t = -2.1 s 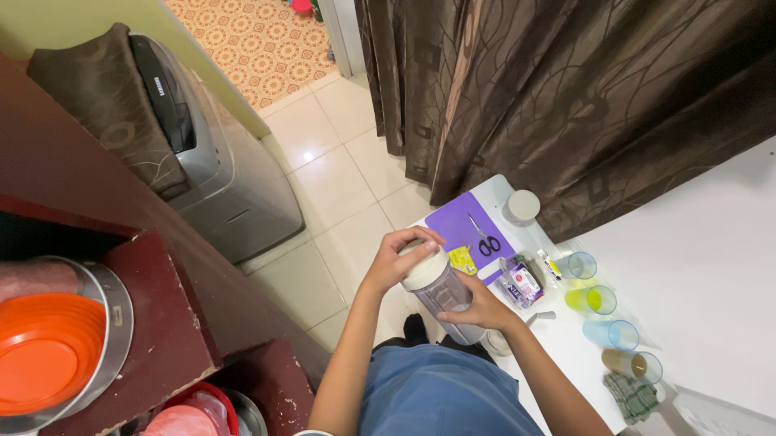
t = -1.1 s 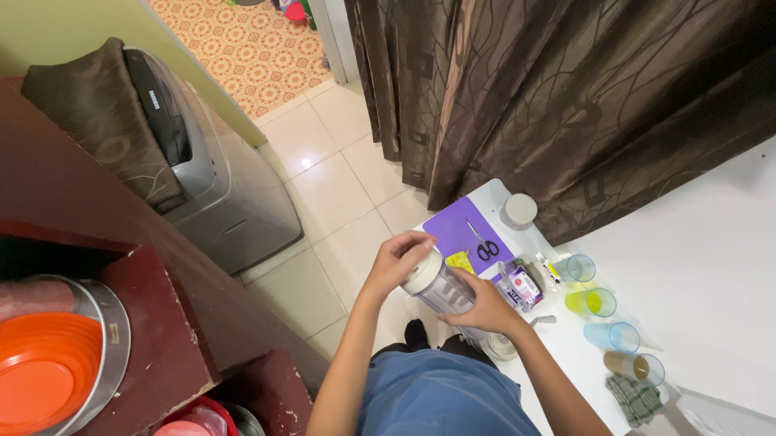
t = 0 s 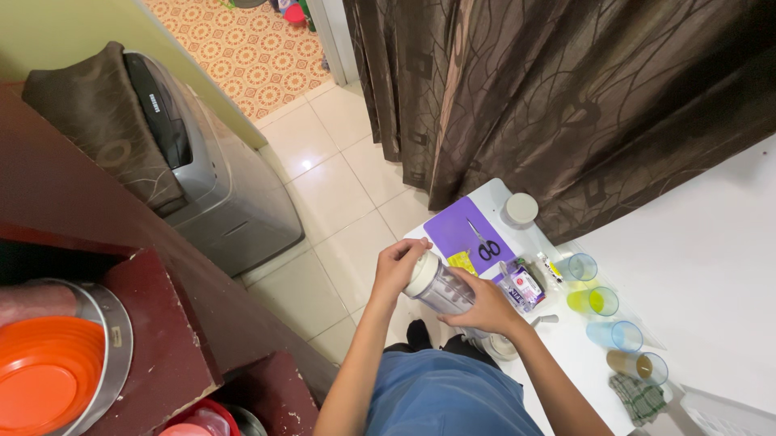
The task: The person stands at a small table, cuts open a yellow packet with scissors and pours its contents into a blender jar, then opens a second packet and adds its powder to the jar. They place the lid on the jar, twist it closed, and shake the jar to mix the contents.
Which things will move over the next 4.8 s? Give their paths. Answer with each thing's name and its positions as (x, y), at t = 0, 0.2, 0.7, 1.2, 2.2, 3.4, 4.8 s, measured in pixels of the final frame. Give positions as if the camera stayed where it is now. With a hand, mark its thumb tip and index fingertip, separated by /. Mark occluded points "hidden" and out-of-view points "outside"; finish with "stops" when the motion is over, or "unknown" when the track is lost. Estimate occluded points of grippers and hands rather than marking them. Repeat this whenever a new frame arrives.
left hand: (422, 244)/(428, 247) (426, 247)/(431, 242) (421, 271)/(425, 237) (426, 263)/(413, 251) (422, 283)/(424, 254) (417, 285)/(412, 257) (418, 283)/(403, 279)

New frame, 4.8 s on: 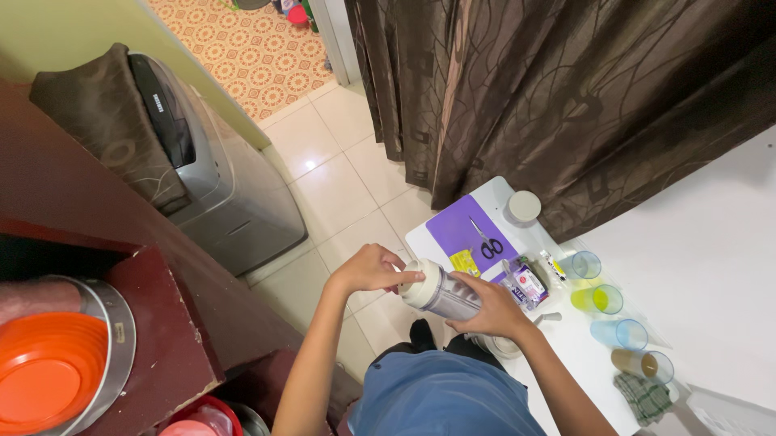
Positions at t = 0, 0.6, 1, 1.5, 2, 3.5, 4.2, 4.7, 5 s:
left hand: (418, 279)/(403, 276) (411, 297)/(425, 252) (415, 282)/(411, 257) (422, 269)/(403, 258) (411, 294)/(423, 252) (416, 281)/(414, 255) (414, 286)/(415, 246) (414, 282)/(412, 255) (422, 267)/(409, 265)

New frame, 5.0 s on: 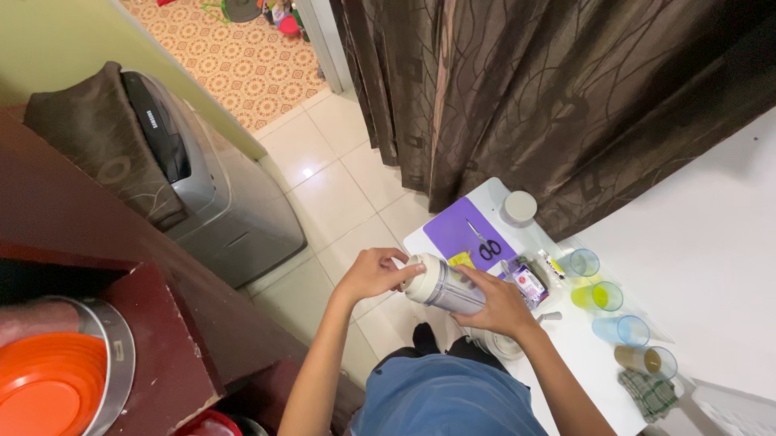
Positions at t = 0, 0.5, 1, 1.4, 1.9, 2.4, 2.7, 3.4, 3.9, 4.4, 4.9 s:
clear blender jar: (460, 292) (462, 292) (462, 296) (459, 297) (463, 296) (465, 294) (465, 294) (470, 292) (473, 282) (491, 262) (457, 261)
cream blender lid with blades: (422, 277) (425, 277) (425, 280) (422, 284) (427, 281) (429, 280) (429, 280) (437, 274) (430, 262) (420, 246) (415, 243)
left hand: (421, 270)/(408, 267) (418, 292)/(418, 249) (415, 290)/(417, 256) (422, 274)/(401, 280) (413, 303)/(423, 251) (424, 283)/(421, 257) (428, 265)/(415, 266) (430, 286)/(428, 253) (422, 260)/(420, 249) (399, 241)/(417, 242) (397, 246)/(411, 245)
right hand: (456, 320)/(457, 267) (457, 321)/(460, 268) (457, 325)/(458, 272) (456, 326)/(454, 272) (458, 325)/(459, 272) (460, 323)/(463, 269) (461, 323)/(463, 268) (464, 319)/(469, 266) (468, 310)/(480, 260) (473, 279)/(496, 252) (441, 270)/(464, 252)

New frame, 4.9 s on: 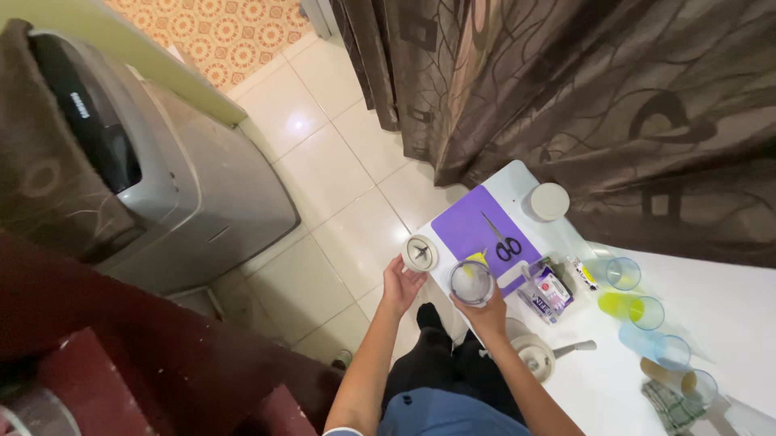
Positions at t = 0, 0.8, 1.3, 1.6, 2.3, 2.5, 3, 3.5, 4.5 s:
clear blender jar: (472, 285) (451, 277) stops
yellow packet: (477, 260) (477, 260) (477, 260) (477, 260) (475, 263) (478, 264) (493, 278) (471, 287) (457, 273)
left hand: (398, 256)/(414, 252) (398, 251)/(411, 251) (405, 255)/(413, 259) (405, 270)/(412, 274) (402, 320)/(409, 325) (403, 320)/(409, 326) (418, 304)/(426, 304) (426, 298)/(433, 297) (415, 302)/(422, 300)
right hand: (452, 295)/(479, 272) (437, 291)/(458, 264) (437, 291)/(466, 262) (465, 290)/(481, 270) (470, 270)/(484, 258) (475, 268)/(487, 262) (496, 278)/(498, 275) (480, 285)/(481, 278) (463, 272)/(465, 271)

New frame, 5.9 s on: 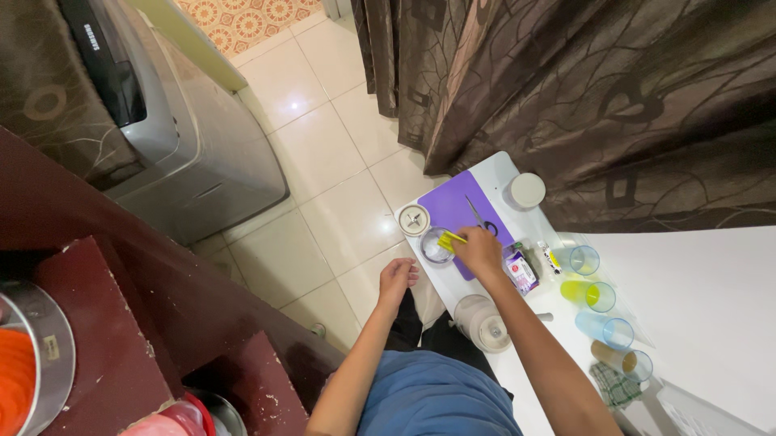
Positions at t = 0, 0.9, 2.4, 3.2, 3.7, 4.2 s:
yellow packet: (446, 243) (534, 271) stops
clear and purple powder packet: (520, 270) (520, 270) (513, 277) (518, 271) (527, 277) (501, 302)
left hand: (408, 262)/(415, 262) (445, 288)/(450, 289) (500, 277)/(498, 274) (504, 268)/(505, 261) (512, 266)/(513, 263) (485, 285)/(484, 284)
right hand: (457, 243)/(457, 238) (540, 279)/(543, 275) (535, 279)/(542, 278) (533, 285)/(541, 278) (560, 293)/(561, 285) (482, 307)/(502, 277)

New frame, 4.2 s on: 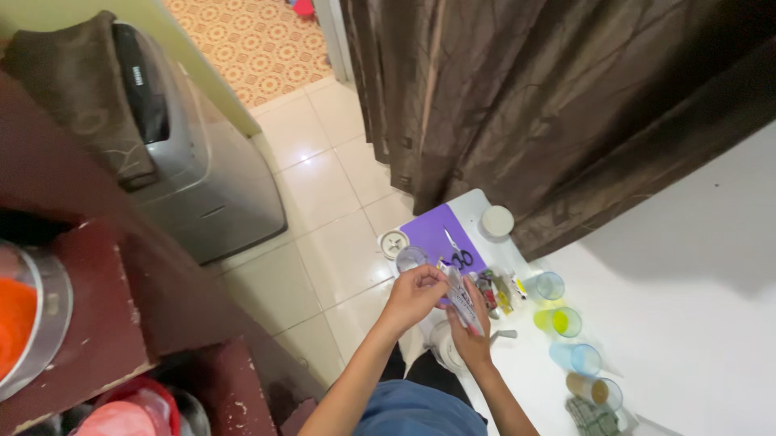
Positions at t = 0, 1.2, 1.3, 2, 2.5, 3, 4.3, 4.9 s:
clear and purple powder packet: (461, 299) (385, 288) (386, 288) (395, 282) (393, 272) (394, 271) (426, 281) (425, 283)
black-handled scissors: (458, 252) (458, 252) (458, 252) (458, 252) (458, 252) (461, 247) (459, 316) (462, 318)
left hand: (447, 283)/(446, 283) (377, 260)/(375, 258) (379, 259)/(383, 263) (386, 254)/(392, 270) (381, 249)/(385, 266) (380, 250)/(387, 266) (435, 265)/(430, 276) (436, 268)/(430, 282)
right hand: (448, 307)/(465, 279) (403, 289)/(392, 293) (405, 288)/(391, 293) (411, 288)/(401, 291) (462, 261)/(465, 261) (462, 263)/(469, 259) (441, 335)/(455, 326) (444, 334)/(458, 332)

